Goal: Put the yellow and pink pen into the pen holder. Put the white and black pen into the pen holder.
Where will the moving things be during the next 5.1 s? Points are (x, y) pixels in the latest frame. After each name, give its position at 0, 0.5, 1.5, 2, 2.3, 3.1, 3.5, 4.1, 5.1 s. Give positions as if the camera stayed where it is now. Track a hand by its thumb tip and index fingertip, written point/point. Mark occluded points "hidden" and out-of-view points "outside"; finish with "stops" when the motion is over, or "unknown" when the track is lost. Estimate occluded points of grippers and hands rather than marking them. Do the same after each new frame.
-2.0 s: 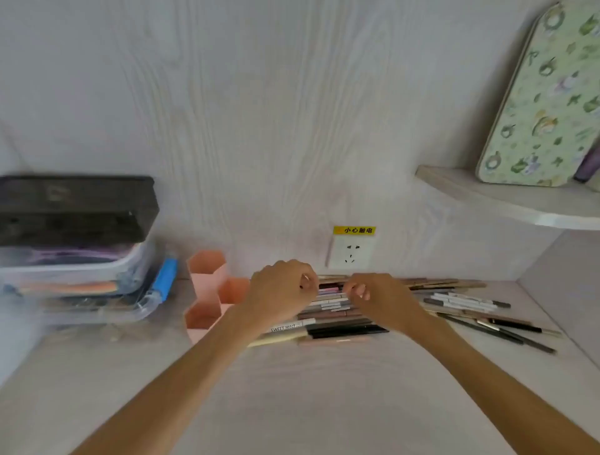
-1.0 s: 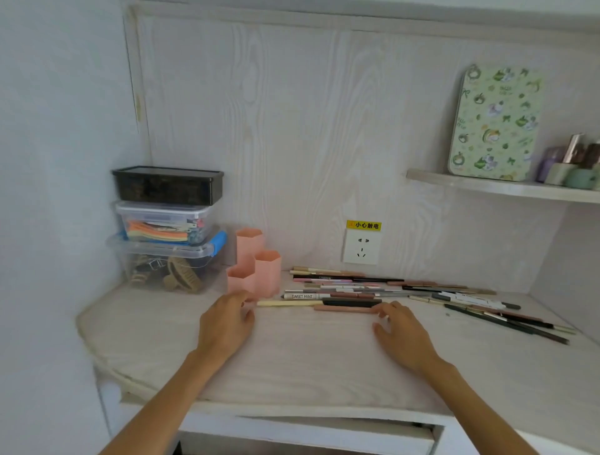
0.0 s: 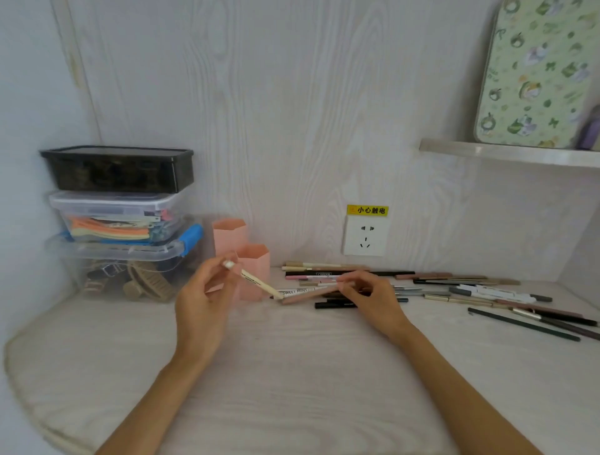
pale yellow pen: (255, 281) (203, 220) (254, 248) stops
dusty pink pen: (313, 294) (332, 289) (335, 287) (279, 188) (270, 198) (250, 222) stops
white pen with lettering: (294, 292) (294, 292) (294, 292) (294, 292) (294, 292) (299, 304) (249, 257) (278, 255) (278, 255)
thick black pen: (336, 305) (336, 305) (336, 305) (336, 305) (336, 305) (341, 305) (333, 303) (332, 302) (219, 251)
left hand: (239, 268)/(238, 253) (182, 199)/(167, 188) (242, 288)/(204, 259) (246, 283)/(224, 264) (249, 284)/(225, 262) (276, 305)/(276, 298) (227, 245)/(222, 229) (269, 255)/(254, 228) (248, 285)/(224, 270)
right hand: (340, 286)/(335, 281) (355, 277)/(356, 263) (358, 270)/(358, 258) (305, 169)/(314, 163) (236, 211)/(234, 215) (335, 308)/(332, 301) (325, 302)/(319, 294) (325, 304)/(318, 293) (217, 239)/(208, 214)

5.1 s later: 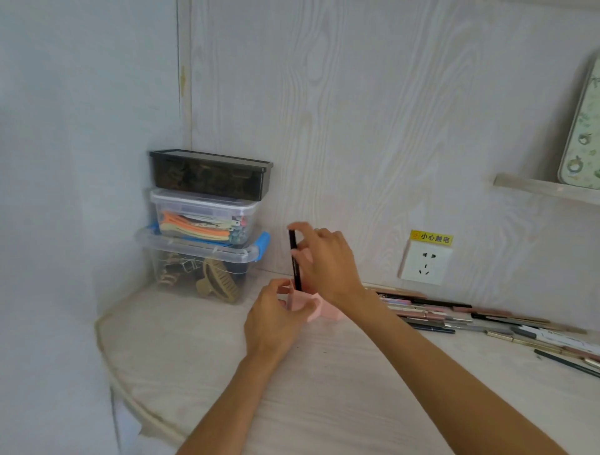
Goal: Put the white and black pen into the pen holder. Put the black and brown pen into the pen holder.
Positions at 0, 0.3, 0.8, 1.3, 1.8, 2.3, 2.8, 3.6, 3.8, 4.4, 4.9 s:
thin black pencil: (433, 329) (433, 329) (433, 329) (433, 329) (434, 343) (425, 315) (327, 212) (333, 239) stops
dark brown pen: hidden hidden (423, 329) (423, 329) (423, 329) (412, 326) (390, 323) (412, 293) (417, 258) (353, 248) (309, 240)
left hand: (317, 297)/(292, 280) (321, 298)/(290, 279) (339, 317)/(332, 307) (395, 332)/(388, 311) (399, 338)/(397, 332) (385, 296)/(386, 292) (296, 178)/(287, 174) (320, 297)/(289, 295) (319, 304)/(294, 281) (321, 302)/(295, 283) (330, 319)/(318, 312)
right hand: (294, 248)/(288, 224) (296, 248)/(285, 230) (444, 310)/(430, 301) (425, 324)/(410, 317) (439, 319)/(426, 324) (425, 330)/(419, 323) (404, 324)/(400, 318) (431, 297)/(426, 284) (447, 257)/(455, 250) (313, 231)/(310, 231) (415, 294)/(402, 288)

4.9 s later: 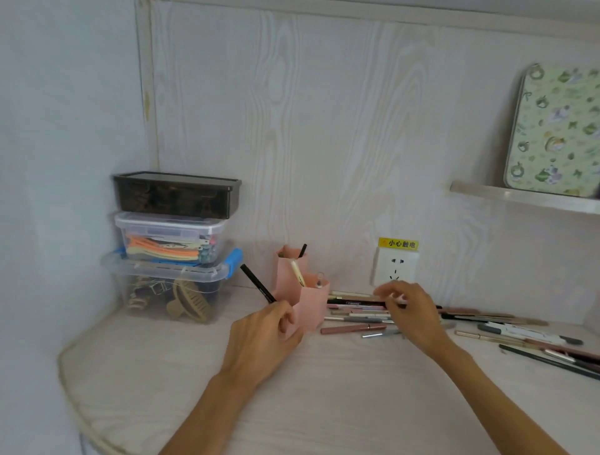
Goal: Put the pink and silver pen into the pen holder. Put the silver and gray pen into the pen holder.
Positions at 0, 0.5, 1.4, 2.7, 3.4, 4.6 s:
rose pink pen: (352, 329) (350, 329) (318, 265) (313, 277) stops
slim silver pen: (382, 334) (369, 336) (360, 330) (296, 221) (282, 247) (282, 247)
left hand: (303, 332)/(291, 326) (334, 326)/(340, 316) (318, 249)/(312, 241) (288, 320)/(273, 320) (313, 330)/(317, 325) (344, 318)/(342, 305)
right hand: (385, 300)/(372, 296) (384, 334)/(377, 329) (375, 331)/(369, 329) (297, 222)/(301, 185) (424, 329)/(411, 318) (414, 330)/(412, 323)

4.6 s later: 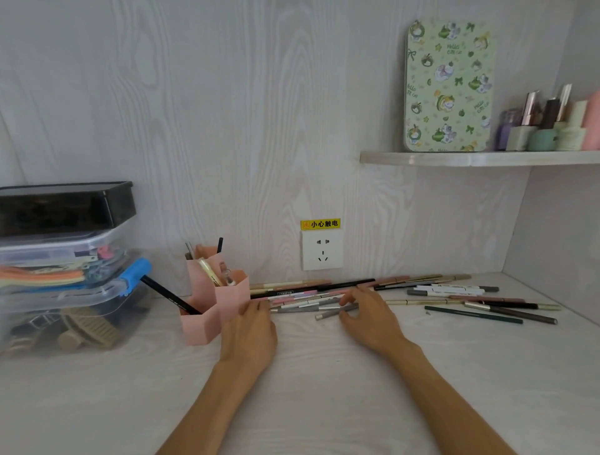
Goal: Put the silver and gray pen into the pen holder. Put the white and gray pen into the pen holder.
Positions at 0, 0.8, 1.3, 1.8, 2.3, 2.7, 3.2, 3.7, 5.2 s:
silver-gray pen: (292, 310) (223, 275) (206, 264) hidden hidden hidden hidden hidden hidden
gray pen: (337, 311) (292, 320) (279, 317) (301, 264) (208, 214) hidden hidden hidden hidden
slim white pen: hidden hidden hidden (300, 306) (300, 306) (300, 306) (300, 306) (292, 315) (215, 274)
gray pen with silver ends: hidden hidden hidden (307, 304) (307, 304) (307, 304) (307, 304) (320, 310) (221, 201)
left hand: (267, 311)/(267, 298) (206, 260)/(199, 248) (189, 237)/(181, 235) (213, 316)/(169, 314) (215, 316)/(187, 299) (209, 316)/(172, 296) (263, 324)/(261, 316) (273, 316)/(280, 306) (202, 311)/(177, 307)
right hand: (342, 309)/(340, 302) (295, 316)/(289, 311) (280, 316)/(275, 312) (301, 265)/(308, 236) (209, 210)/(213, 172) (213, 249)/(207, 242) (333, 307)/(321, 295) (322, 309)/(320, 296) (264, 184)/(277, 160)

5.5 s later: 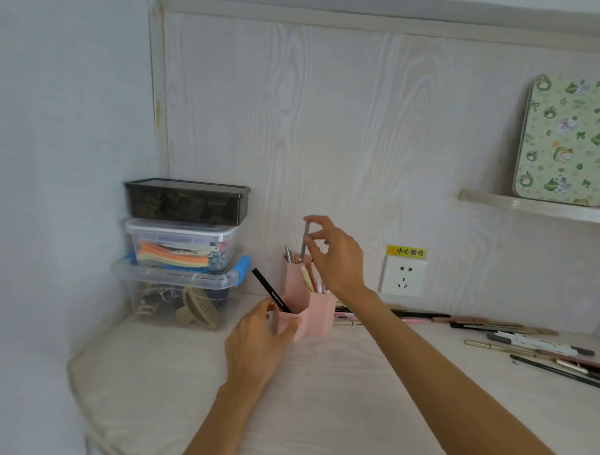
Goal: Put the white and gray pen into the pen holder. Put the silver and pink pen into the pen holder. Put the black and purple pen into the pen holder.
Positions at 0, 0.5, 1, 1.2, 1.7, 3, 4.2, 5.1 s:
champagne metallic pen: (349, 323) (349, 323) (349, 323) (358, 337) (362, 320) (310, 255) hidden hidden
silver pencil: hidden hidden hidden (389, 329) (382, 336) (378, 338) hidden hidden
bright pink pen: (356, 316) (356, 316) (356, 316) (405, 334) (401, 336) (391, 337) hidden hidden
slim purple pen: hidden hidden hidden hidden hidden (362, 322) (362, 322) (372, 338)
black pen with lettering: hidden (358, 319) (358, 319) (358, 319) (358, 319) (358, 319) (358, 319) (387, 332)
left hand: (299, 312)/(275, 296) (293, 313)/(264, 295) (358, 340)/(361, 325) (371, 335)/(367, 327) (353, 306)/(355, 298) (297, 278)/(284, 264) (313, 331)/(297, 319) (360, 332)/(359, 330)
right hand: (308, 235)/(305, 219) (362, 308)/(358, 300) (386, 337)/(373, 313) (410, 335)/(389, 321) (392, 336)/(380, 325) (360, 333)/(357, 328) (349, 253)/(341, 252) (385, 330)/(372, 323)

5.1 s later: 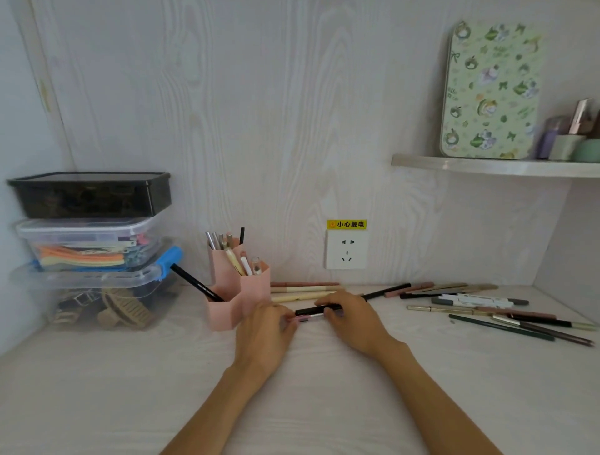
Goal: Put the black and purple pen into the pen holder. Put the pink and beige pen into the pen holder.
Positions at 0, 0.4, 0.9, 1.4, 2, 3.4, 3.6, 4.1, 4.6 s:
bright pink pen: hidden hidden (323, 318) (323, 312) (332, 313) (227, 239) stops
slim purple pen: (309, 317) (310, 338) (294, 306) (202, 211) (230, 240) hidden hidden hidden hidden
black pen with lettering: (319, 310) (323, 311) (326, 309) (332, 306) stops
cream pen: (298, 290) (298, 290) (298, 290) (298, 290) (298, 290) (298, 290) (298, 290) (305, 323) (247, 301)
beige pen: (300, 297) (300, 297) (300, 297) (300, 297) (300, 297) (289, 303) (306, 314) (315, 320) (291, 321)
left hand: (297, 312)/(299, 310) (322, 329)/(305, 316) (283, 299)/(285, 298) (158, 209)/(159, 200) (232, 258)/(210, 229) (269, 326)/(264, 322) (280, 320)/(292, 305) (289, 326)/(290, 317) (239, 276)/(243, 271)
right hand: (326, 306)/(314, 301) (330, 312)/(316, 313) (322, 304)/(304, 306) (308, 317)/(297, 309) (304, 311)/(300, 307) (301, 297)/(297, 291) (316, 309)/(309, 302) (324, 319)/(314, 308) (291, 319)/(286, 313)

